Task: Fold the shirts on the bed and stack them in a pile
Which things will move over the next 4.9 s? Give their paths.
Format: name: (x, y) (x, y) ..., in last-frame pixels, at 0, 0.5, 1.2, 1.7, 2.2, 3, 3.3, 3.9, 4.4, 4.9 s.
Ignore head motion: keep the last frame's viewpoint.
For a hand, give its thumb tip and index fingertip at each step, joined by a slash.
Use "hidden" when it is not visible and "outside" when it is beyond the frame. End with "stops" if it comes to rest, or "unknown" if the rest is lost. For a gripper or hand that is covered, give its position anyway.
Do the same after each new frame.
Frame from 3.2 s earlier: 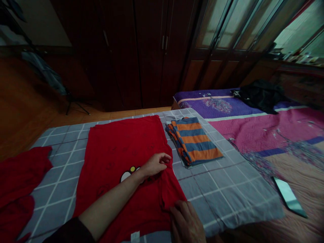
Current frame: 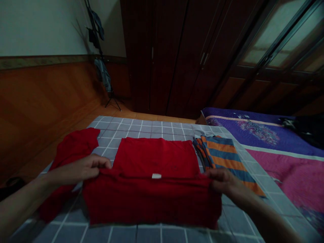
red shirt with cartoon penguin print: (154, 184) (158, 167) (156, 167) (155, 167) (154, 167) (155, 166) (155, 166) (157, 165) stops
left hand: (101, 176)/(108, 178) (131, 138)/(132, 134) (130, 138)/(128, 135) (133, 140)/(129, 140) (130, 138)/(127, 140) (130, 138)/(127, 139) (132, 137)/(128, 137) (136, 141)/(137, 136) (134, 176)/(139, 160) (143, 190)/(148, 171)
right hand: (209, 186)/(203, 187) (185, 144)/(185, 144) (188, 143)/(188, 141) (186, 147)/(187, 147) (188, 146)/(187, 145) (188, 146)/(187, 145) (189, 145)/(188, 146) (186, 142)/(189, 135) (165, 171)/(166, 155) (150, 168)/(152, 153)

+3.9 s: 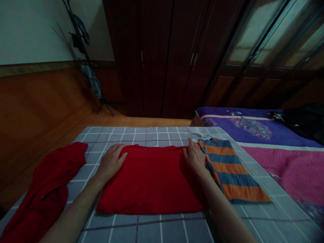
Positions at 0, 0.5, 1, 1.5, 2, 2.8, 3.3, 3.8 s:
red shirt with cartoon penguin print: (153, 179) (153, 178) (155, 178) (154, 179) (155, 179) (138, 178) (134, 176) (136, 174)
left hand: (128, 155)/(129, 148) (127, 196)/(132, 176) (138, 213)/(143, 189) (144, 211)/(148, 185) (178, 179)/(176, 161) (105, 169)/(115, 162) (110, 173)/(111, 164) (126, 156)/(129, 145)
right hand: (182, 149)/(185, 141) (163, 185)/(162, 167) (145, 184)/(147, 166) (196, 181)/(199, 172) (195, 182)/(200, 187) (151, 161)/(155, 149) (111, 206)/(105, 189) (121, 202)/(116, 186)

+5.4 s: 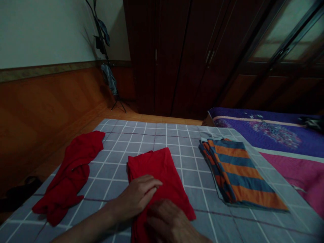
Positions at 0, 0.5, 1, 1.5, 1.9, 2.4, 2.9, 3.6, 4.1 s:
red shirt with cartoon penguin print: (159, 189) (159, 189) (158, 189) (158, 189) (158, 189) (158, 189) (156, 192) (154, 193) (157, 194)
left hand: (154, 188)/(163, 187) (171, 179)/(175, 161) (161, 160)/(163, 148) (154, 183)/(158, 164) (142, 164)/(143, 150) (146, 188)/(150, 168) (144, 180)/(146, 162) (141, 175)/(142, 159) (142, 175)/(142, 159)

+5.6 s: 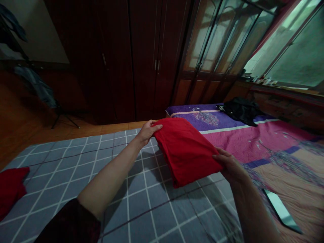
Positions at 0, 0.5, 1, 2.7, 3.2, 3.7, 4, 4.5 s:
red shirt with cartoon penguin print: (187, 150) (188, 152) (187, 153) (170, 156) stops
red T-shirt with white Chinese characters: (10, 189) (10, 189) (10, 189) outside (58, 224) (107, 206) (111, 205) (85, 213)
left hand: (163, 127)/(159, 124) (181, 175)/(178, 154) (177, 191)/(181, 179) (32, 216)/(37, 214) outside/(117, 234) (81, 242)/outside outside (7, 208)/(10, 213)

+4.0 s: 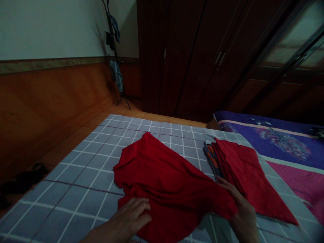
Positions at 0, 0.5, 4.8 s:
red T-shirt with white Chinese characters: (167, 186) (167, 184) (161, 170)
left hand: (144, 239)/(148, 227) (116, 151)/(114, 154) (129, 236)/(141, 215)

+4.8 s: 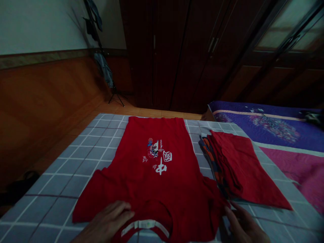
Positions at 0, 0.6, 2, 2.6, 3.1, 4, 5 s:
red T-shirt with white Chinese characters: (154, 172) (154, 175) (152, 177) (150, 179) (150, 174) stops
left hand: outside/(135, 220) outside/(152, 227) outside (187, 215)/(194, 202) (210, 197)/(214, 189) (191, 178)/(195, 170) (194, 180)/(199, 171)
right hand: (221, 207)/(226, 201) (223, 209)/(225, 203) (232, 213)/(228, 211) (222, 208)/(218, 203) (234, 220)/(232, 215) (207, 240)/(199, 217) (208, 221)/(205, 209)

